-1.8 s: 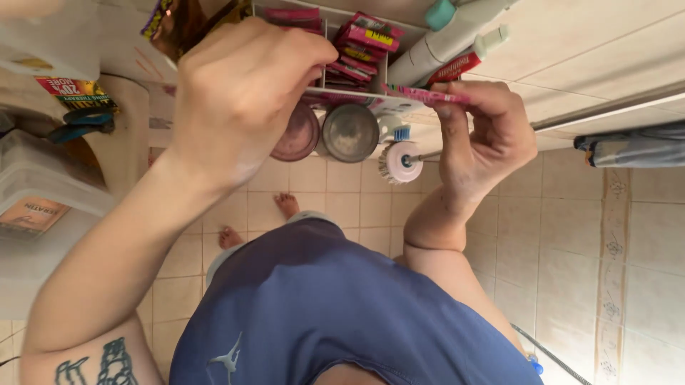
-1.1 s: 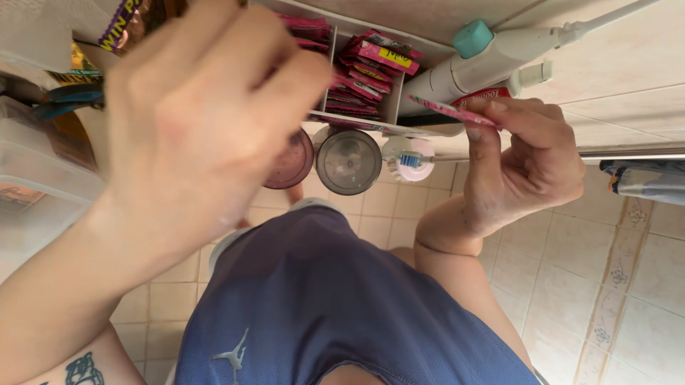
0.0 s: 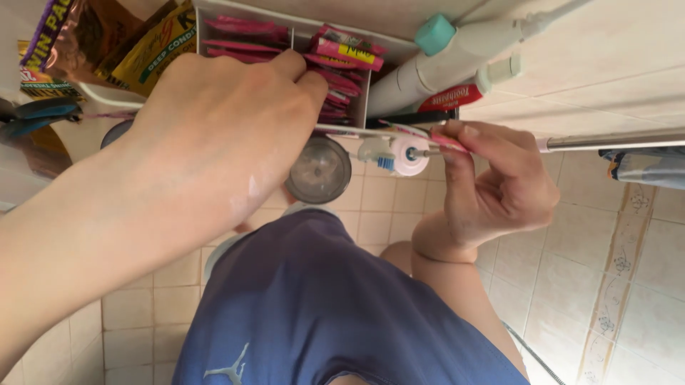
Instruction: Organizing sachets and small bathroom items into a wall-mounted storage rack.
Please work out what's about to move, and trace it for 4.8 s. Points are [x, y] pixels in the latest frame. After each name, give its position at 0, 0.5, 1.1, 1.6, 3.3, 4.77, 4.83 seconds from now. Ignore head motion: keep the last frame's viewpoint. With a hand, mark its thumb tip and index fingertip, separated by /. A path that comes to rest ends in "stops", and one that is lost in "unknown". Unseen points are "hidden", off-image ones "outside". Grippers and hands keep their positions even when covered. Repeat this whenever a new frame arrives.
pink sachet with green and white print: [426, 136] [432, 156] [411, 144] [268, 47] [278, 21] stops
left hand: [259, 162]/[282, 107] [260, 175]/[263, 157] [225, 205]/[246, 160] [34, 330]/[31, 276] [58, 337]/[40, 304] unknown
right hand: [444, 128]/[473, 131] [458, 143]/[480, 149] [406, 148]/[438, 146] [245, 102]/[241, 98] unknown

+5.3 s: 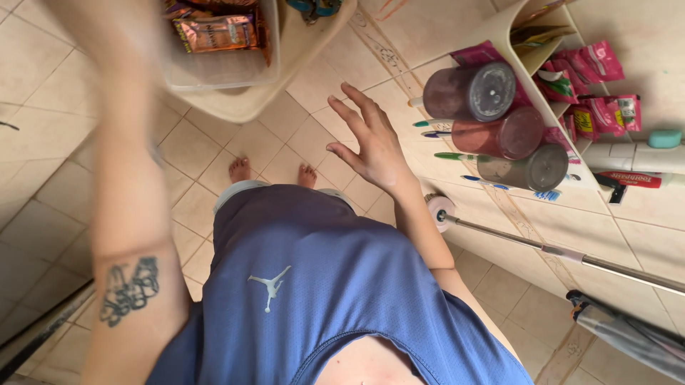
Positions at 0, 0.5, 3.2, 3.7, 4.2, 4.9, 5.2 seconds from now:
orange and purple foil sachet: [217, 33] [215, 26] hidden [588, 54] [567, 63] stops
orange and purple foil sachet: hidden hidden [255, 27] [255, 27] [255, 27] [210, 32] [373, 43]
left hand: [216, 28]/[212, 17] [289, 47]/[283, 36] unknown
right hand: [329, 149]/[332, 98] [364, 162]/[375, 114] [647, 79]/[626, 66] [661, 94]/[672, 64] [436, 210]/[444, 201] [395, 193]/[395, 183] [614, 182]/[619, 189]

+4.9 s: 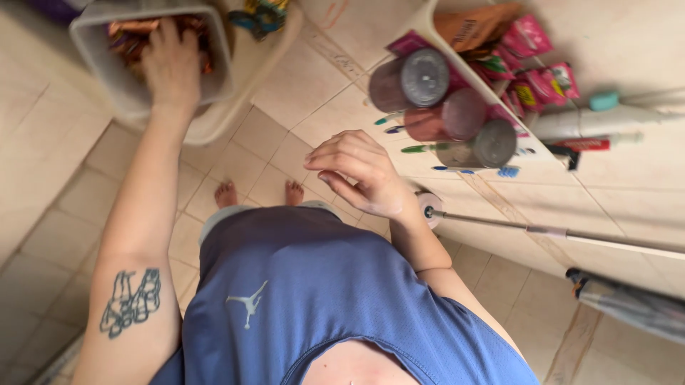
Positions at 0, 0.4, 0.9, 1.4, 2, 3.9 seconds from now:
orange and purple foil sachet: [144, 53] [267, 31] [373, 25] [464, 19] [464, 19] hidden
left hand: [186, 57]/[183, 43] [280, 53]/outside unknown
right hand: [320, 176]/[313, 165] [518, 130]/[516, 133] unknown

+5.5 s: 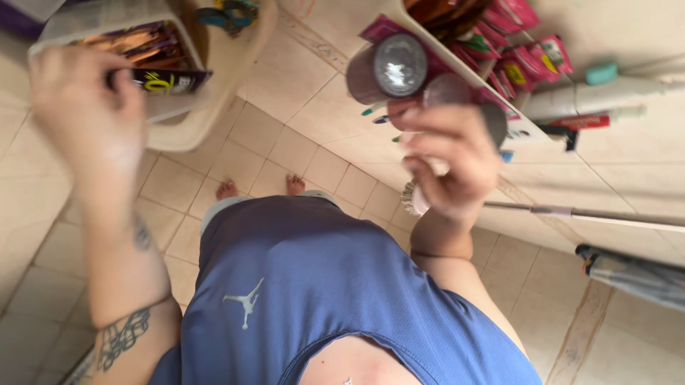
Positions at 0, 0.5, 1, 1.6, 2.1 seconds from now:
orange and purple foil sachet: hidden [156, 27] [156, 27] [93, 55] [117, 35]
left hand: [109, 99]/[111, 82] outside unknown
right hand: [396, 146]/[407, 135] [465, 2]/outside [488, 75]/[510, 31] [289, 189]/[280, 171] [304, 170]/[295, 153]

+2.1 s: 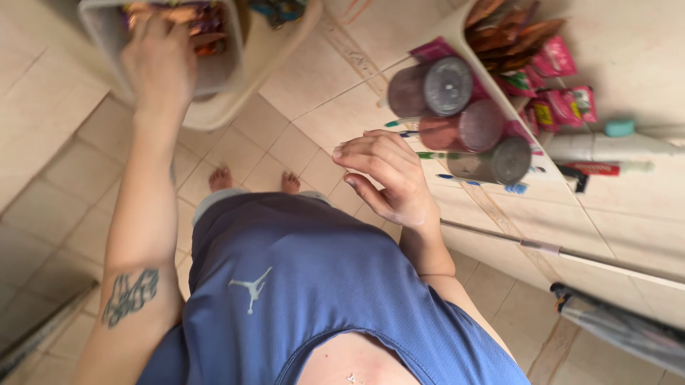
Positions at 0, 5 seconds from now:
left hand: [178, 49]/[180, 39] outside
right hand: [342, 175]/[341, 158] [555, 42]/[553, 15]

